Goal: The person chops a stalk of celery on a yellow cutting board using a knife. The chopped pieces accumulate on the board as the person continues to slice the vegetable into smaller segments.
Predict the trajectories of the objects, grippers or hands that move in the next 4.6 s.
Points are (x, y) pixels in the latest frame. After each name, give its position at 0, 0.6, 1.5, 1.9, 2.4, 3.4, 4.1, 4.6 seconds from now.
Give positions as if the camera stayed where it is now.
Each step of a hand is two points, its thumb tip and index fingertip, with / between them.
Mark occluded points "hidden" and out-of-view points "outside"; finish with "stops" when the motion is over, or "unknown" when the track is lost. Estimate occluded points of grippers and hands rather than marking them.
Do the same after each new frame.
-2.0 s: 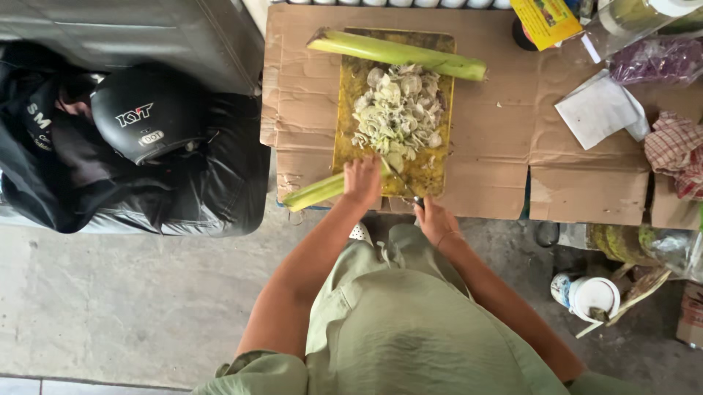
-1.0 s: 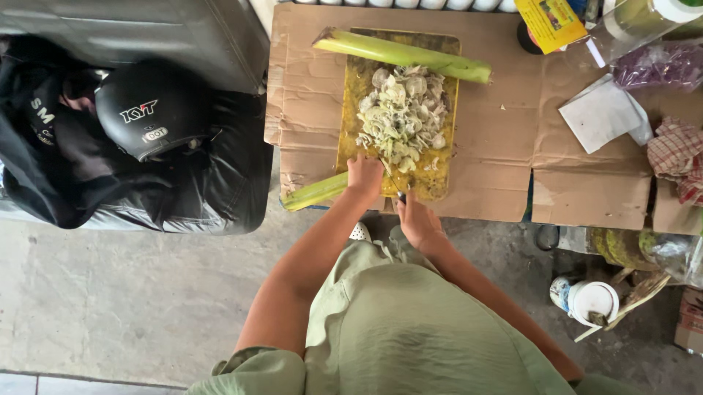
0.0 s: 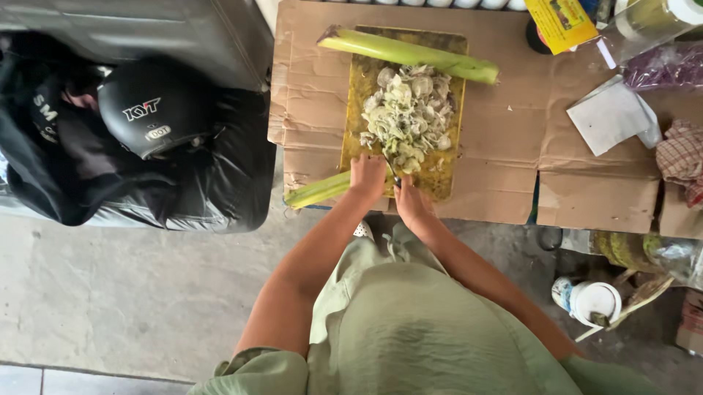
pale green celery stalk: (334, 184) (331, 170) (336, 187) stops
black-handled kitchen knife: (392, 170) (407, 178) (393, 178) (392, 173) (397, 173) (392, 173) (386, 159) (394, 168)
left hand: (380, 180)/(380, 162) (375, 171)/(375, 144) (373, 174)/(376, 164) (374, 180)/(374, 164) (378, 183)/(377, 156) (374, 174)/(377, 162) stops
right hand: (398, 190)/(406, 186) (416, 198)/(420, 200) (398, 195)/(407, 193) (394, 189)/(404, 186) (402, 191)/(409, 188) (395, 188)/(404, 186) (389, 177)/(399, 172) (403, 187)/(410, 189)

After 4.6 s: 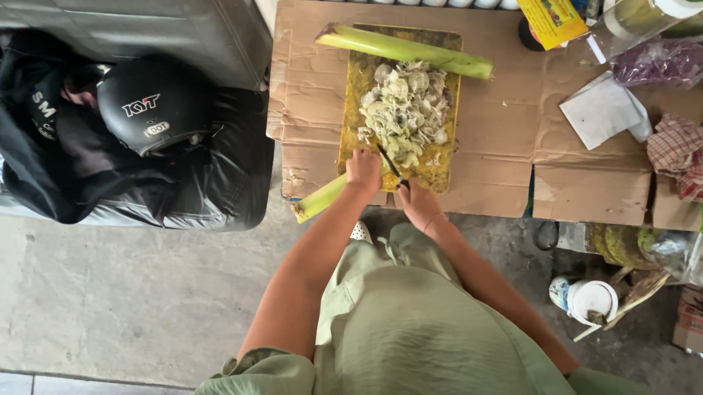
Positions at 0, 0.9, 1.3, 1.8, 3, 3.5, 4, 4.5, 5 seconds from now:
left hand: (375, 177)/(374, 162) (379, 181)/(377, 167) (377, 176)/(377, 164) (378, 180)/(377, 162) (375, 178)/(373, 164) (378, 179)/(374, 163) (379, 179)/(375, 165) (378, 180)/(374, 165) (375, 176)/(372, 145)

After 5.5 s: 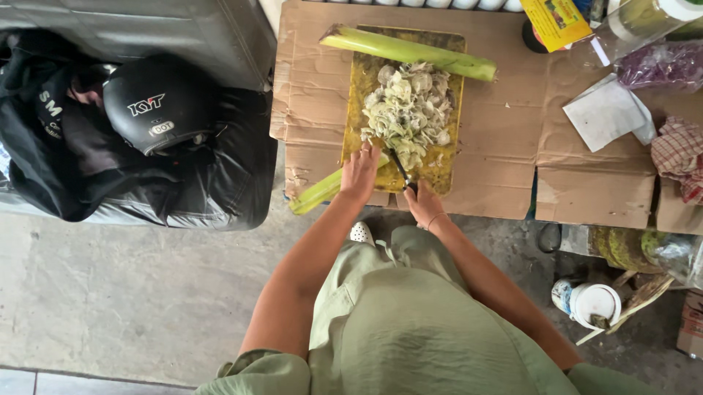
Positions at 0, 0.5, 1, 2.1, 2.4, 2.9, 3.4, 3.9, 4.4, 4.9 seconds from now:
right hand: (409, 191)/(417, 192) (402, 191)/(413, 185) (400, 193)/(410, 191) (398, 189)/(409, 184) (398, 192)/(408, 184) (405, 195)/(414, 191) (399, 191)/(409, 190) (394, 184)/(404, 177) stops

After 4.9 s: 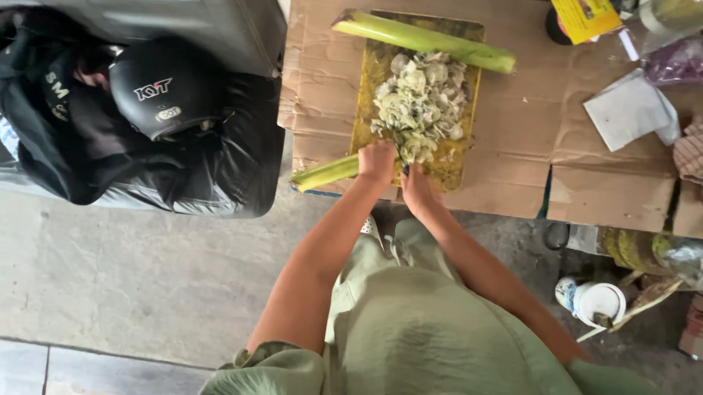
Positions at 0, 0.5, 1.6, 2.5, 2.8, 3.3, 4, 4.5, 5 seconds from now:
black-handled kitchen knife: (401, 157) (405, 171) (406, 152) (405, 167) (405, 170) (407, 169) (398, 158) (408, 172) (403, 158)
right hand: (403, 177)/(413, 167) (410, 194)/(419, 190) (412, 173)/(414, 152) (412, 191)/(421, 187) (409, 190)/(418, 186) (408, 188)/(420, 179) (406, 163)/(406, 182) (410, 189)/(421, 181) (411, 181)/(420, 178)

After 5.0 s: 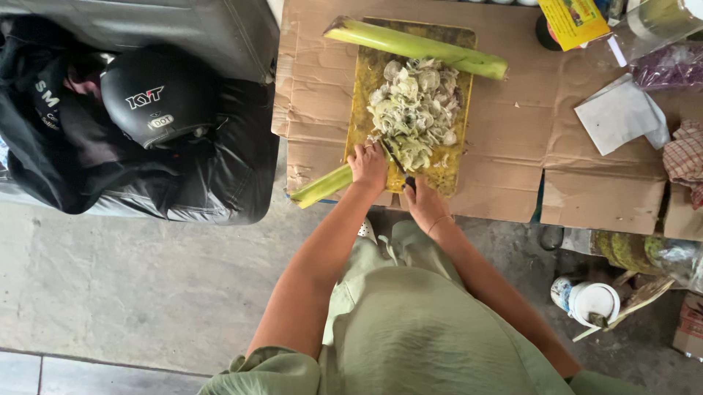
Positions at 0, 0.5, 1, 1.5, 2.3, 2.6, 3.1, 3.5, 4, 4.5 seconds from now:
right hand: (407, 187)/(417, 184) (393, 174)/(402, 173) (396, 178)/(404, 176) (394, 177)/(401, 173) (407, 191)/(415, 189) (404, 198)/(415, 195) (394, 180)/(406, 174) (393, 178)/(404, 175) (396, 178)/(404, 177) (403, 194)/(413, 185)

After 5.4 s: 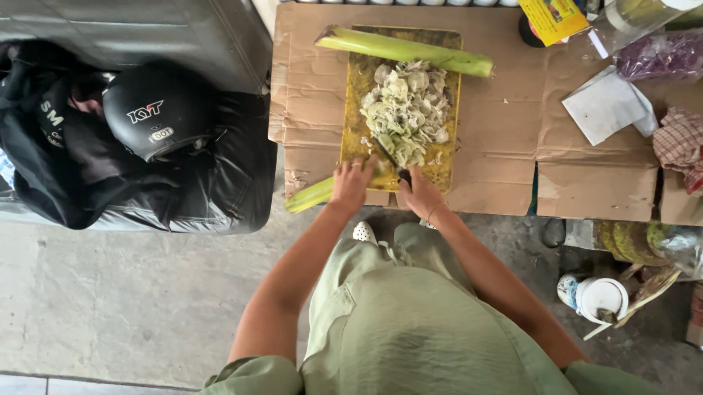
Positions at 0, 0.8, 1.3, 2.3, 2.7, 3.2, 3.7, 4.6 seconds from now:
black-handled kitchen knife: (392, 161) (397, 171) (396, 176) (388, 168) (391, 163) (384, 163) (382, 162) (385, 167)
left hand: (356, 187)/(373, 155) (366, 178)/(365, 150) (368, 169)/(370, 158) (368, 168)/(370, 152) (365, 164)/(368, 152) (367, 162)/(368, 156) (367, 171)/(369, 157) (363, 163)/(366, 156)
right hand: (403, 182)/(411, 170) (401, 191)/(409, 180) (401, 195)/(411, 185) (392, 185)/(402, 177) (398, 185)/(408, 184) (384, 179)/(395, 174) (385, 179)/(394, 175) (393, 187)/(404, 185)

